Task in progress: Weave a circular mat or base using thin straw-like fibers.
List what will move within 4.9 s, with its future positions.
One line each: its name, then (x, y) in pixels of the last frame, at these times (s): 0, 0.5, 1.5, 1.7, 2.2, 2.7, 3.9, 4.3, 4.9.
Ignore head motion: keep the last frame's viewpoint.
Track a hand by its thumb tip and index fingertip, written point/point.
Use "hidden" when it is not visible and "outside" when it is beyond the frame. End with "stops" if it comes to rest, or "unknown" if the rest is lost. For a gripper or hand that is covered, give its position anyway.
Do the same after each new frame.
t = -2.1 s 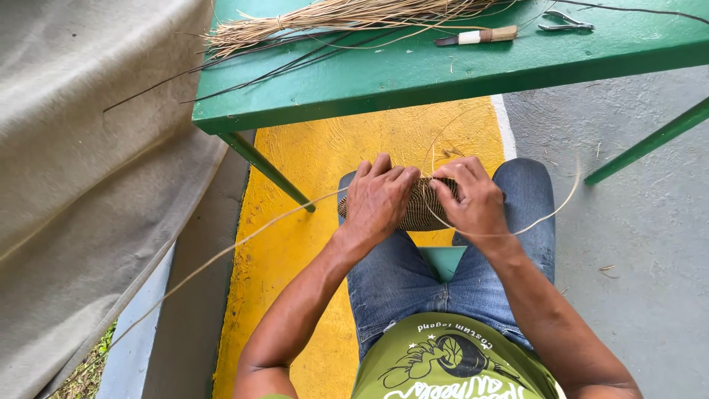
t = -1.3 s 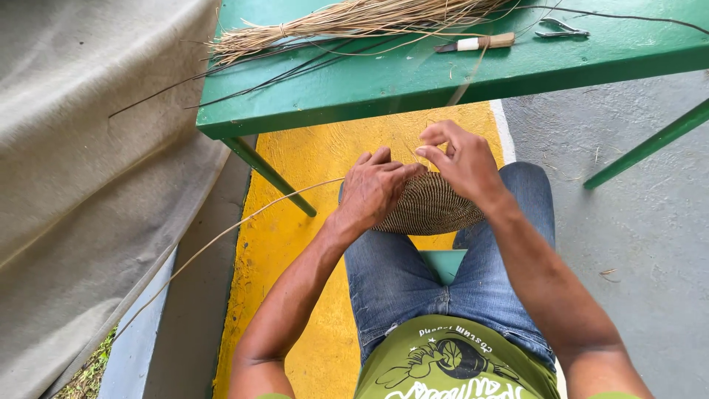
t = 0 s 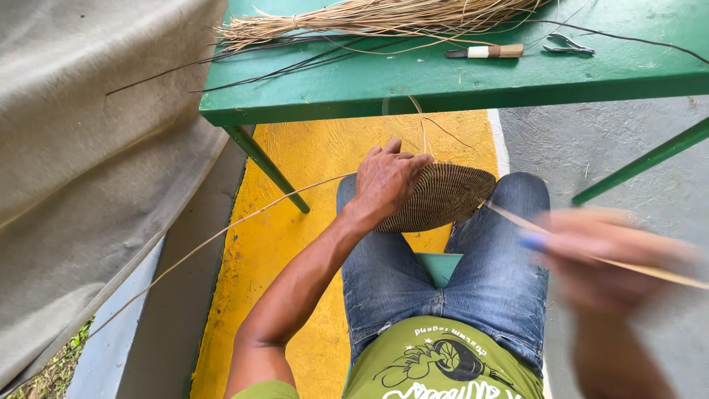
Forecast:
oval woven straw mat: (425, 197) (422, 196) (425, 211) (427, 212) (427, 214) (430, 215) (430, 212) (429, 213) (420, 196)
awl with blue and brown handle: (534, 241) (506, 233) (467, 223) (470, 228) (476, 238) (482, 238) hidden hidden (450, 292)
thin pale weaving strand: (609, 262) (463, 287) (591, 252) (598, 281) (588, 266) (589, 268) (580, 296) (535, 145) (422, 209)
left hand: (422, 176)/(431, 160) (405, 168)/(422, 145) (420, 200)/(424, 182) (419, 204)/(419, 193) (414, 211)/(418, 197) (417, 213)/(420, 200) (414, 210)/(424, 193) (421, 211)/(420, 201) (414, 181)/(404, 177)
right hand: (571, 254)/(575, 249) outside/(700, 143) (451, 169)/(448, 167) (442, 182)/(435, 183) (436, 192)/(431, 194) (436, 195)/(431, 200) (451, 202)/(456, 188) (443, 195)/(447, 191) (436, 287)/(440, 266)

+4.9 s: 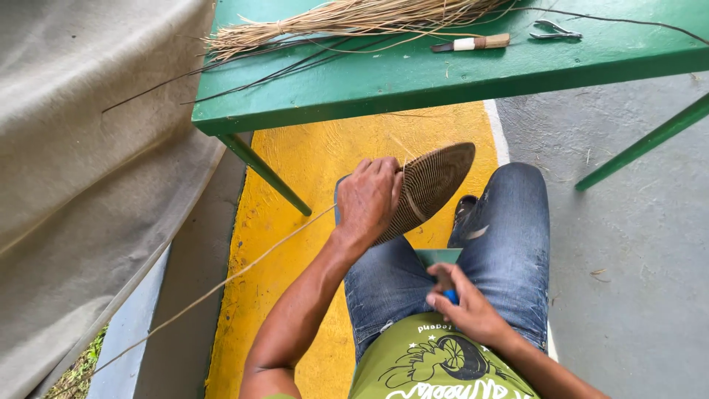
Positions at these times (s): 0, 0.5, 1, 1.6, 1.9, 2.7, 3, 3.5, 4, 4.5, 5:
oval woven straw mat: (412, 194) (413, 196) (423, 202) stops
awl with blue and brown handle: (446, 288) (423, 217) (431, 230) (433, 232) (434, 231) (440, 228) (439, 231) (441, 225) (438, 231) stops
thin pale weaving strand: (414, 206) (446, 176) (489, 196) (496, 223) (520, 187) (520, 183) stops
left hand: (405, 179)/(395, 175) (406, 196)/(397, 192) (421, 210)/(413, 204) (422, 208)/(410, 205) (423, 207)/(413, 205) (425, 209)/(414, 201) stops
right hand: (433, 284)/(436, 263) (425, 227)/(420, 205) (428, 236)/(428, 212) (432, 238)/(428, 210) (432, 239)/(430, 211) (440, 234)/(434, 208) (435, 239)/(435, 211) (439, 231)/(430, 208) (434, 237)/(432, 208) stops

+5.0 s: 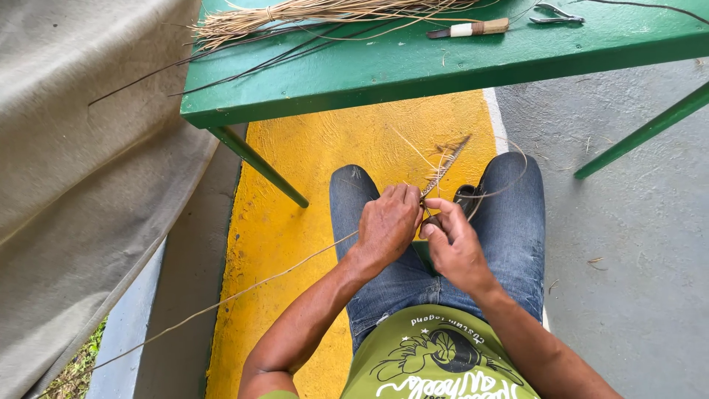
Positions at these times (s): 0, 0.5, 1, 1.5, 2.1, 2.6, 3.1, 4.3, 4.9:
oval woven straw mat: (424, 194) (425, 197) (424, 199) (426, 199) (420, 199) (413, 221) (418, 216) (414, 208) (416, 205)
awl with blue and brown handle: (431, 224) (431, 228) (442, 227) (437, 228) (474, 229) (459, 231) (458, 221) (454, 196) (456, 188)
thin pale weaving strand: (523, 172) (521, 172) (529, 170) (536, 173) (519, 177) (509, 247) (514, 235) (506, 205) (524, 205)
left hand: (421, 209)/(410, 201) (418, 206)/(407, 201) (420, 208)/(407, 199) (423, 208)/(412, 200) (406, 204)/(392, 194) (394, 244)/(383, 232) (415, 219)/(407, 212) (403, 201)/(409, 187) (407, 195)/(409, 186)
right hand: (430, 227)/(427, 203) (427, 235)/(424, 205) (438, 224)/(427, 202) (430, 234)/(430, 206) (470, 233)/(466, 217) (433, 230)/(432, 218) (431, 216)/(434, 206) (429, 198)/(431, 190) (431, 177)/(433, 173)

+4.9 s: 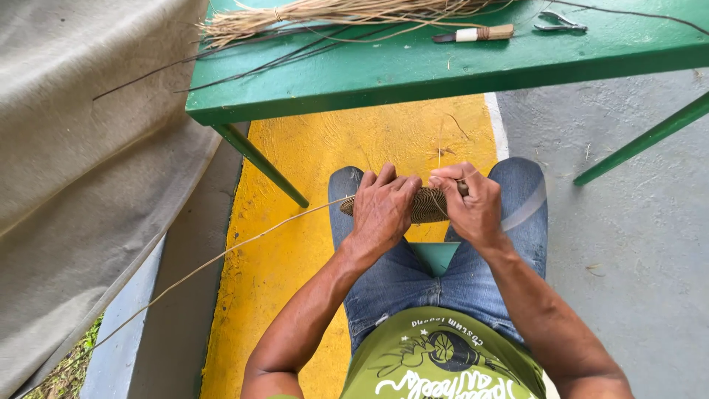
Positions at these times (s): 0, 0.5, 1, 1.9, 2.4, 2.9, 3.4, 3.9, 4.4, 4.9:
awl with blue and brown handle: (462, 188) hidden hidden (496, 169) (464, 184) (462, 183) (465, 193) (461, 185) (459, 172) (502, 210)
thin pale weaving strand: (530, 206) hidden hidden (608, 289) (636, 245) (628, 235) (605, 242) (529, 167) (477, 74) (449, 100)
left hand: (413, 195)/(415, 186) (410, 190)/(417, 182) (407, 193)/(416, 185) (415, 198)/(420, 184) (416, 198)/(420, 187) (417, 197)/(418, 186) (419, 195)/(419, 184) (418, 189)/(416, 187) (412, 176)/(432, 160) (415, 167)/(430, 152)
right hand: (437, 178)/(439, 174) outside/(694, 39) unknown

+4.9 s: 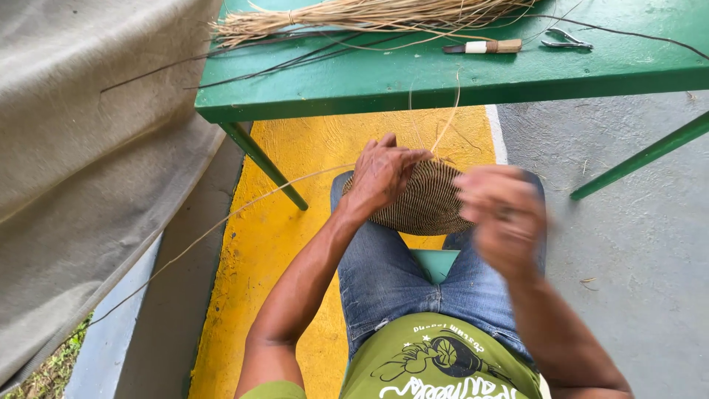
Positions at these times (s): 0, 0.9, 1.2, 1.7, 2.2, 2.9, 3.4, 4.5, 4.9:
awl with blue and brown handle: (502, 213) (463, 166) (463, 171) (462, 172) (464, 171) (468, 174) (461, 178) (463, 155) (450, 197)
thin pale weaving strand: (454, 105) (421, 215) (476, 200) (482, 204) (480, 205) (482, 205) (461, 200) (443, 190) (441, 150)
left hand: (416, 171)/(432, 156) (417, 189)/(434, 167) (419, 184)/(425, 171) (417, 186)/(425, 171) (417, 187)/(424, 170) (419, 188)/(425, 174) (419, 190)/(422, 177) (412, 181)/(433, 166) (414, 182)/(432, 165)
right hand: (469, 193)/(467, 191) (437, 160)/(434, 158) (437, 166)/(433, 165) (435, 169)/(432, 170) (436, 168)/(435, 169) (438, 167)/(436, 169) (435, 174)/(431, 174) (434, 156)/(435, 152) (429, 182)/(433, 178)

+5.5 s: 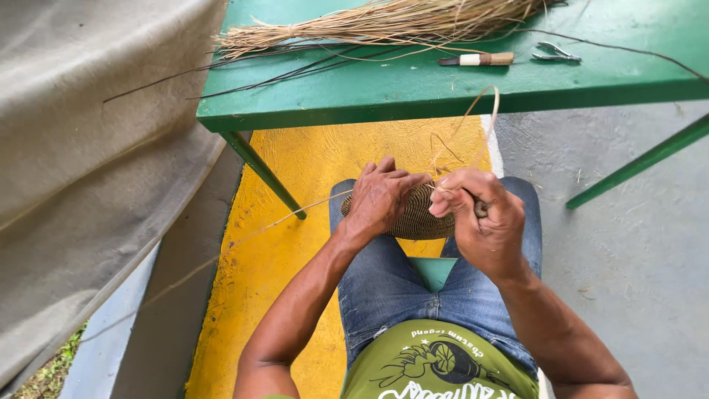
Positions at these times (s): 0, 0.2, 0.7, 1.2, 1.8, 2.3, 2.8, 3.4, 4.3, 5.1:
awl with blue and brown handle: (480, 208) (494, 212) (447, 198) (447, 163) (458, 198) (697, 254) (465, 167) (471, 183) (469, 195) (457, 211)
thin pale weaving strand: (495, 100) (512, 99) (472, 84) (466, 64) (483, 67) (574, 228) (438, 208) (492, 214) (448, 222) (441, 155)
left hand: (412, 193)/(430, 177) (408, 196)/(428, 177) (413, 184)/(418, 171) (405, 188)/(423, 170) (427, 181)/(440, 166) (423, 184)/(442, 169) (426, 199)/(444, 177) (422, 194)/(433, 177) (429, 192)/(426, 187) (427, 192)/(439, 176)
right hand: (445, 188)/(448, 182) (461, 189)/(465, 180) (428, 183)/(430, 178) (422, 162)/(422, 160) (438, 182)/(445, 173) (580, 195)/(575, 197) (438, 160)/(434, 152) (441, 174)/(442, 171) (447, 181)/(450, 178) (434, 195)/(442, 185)

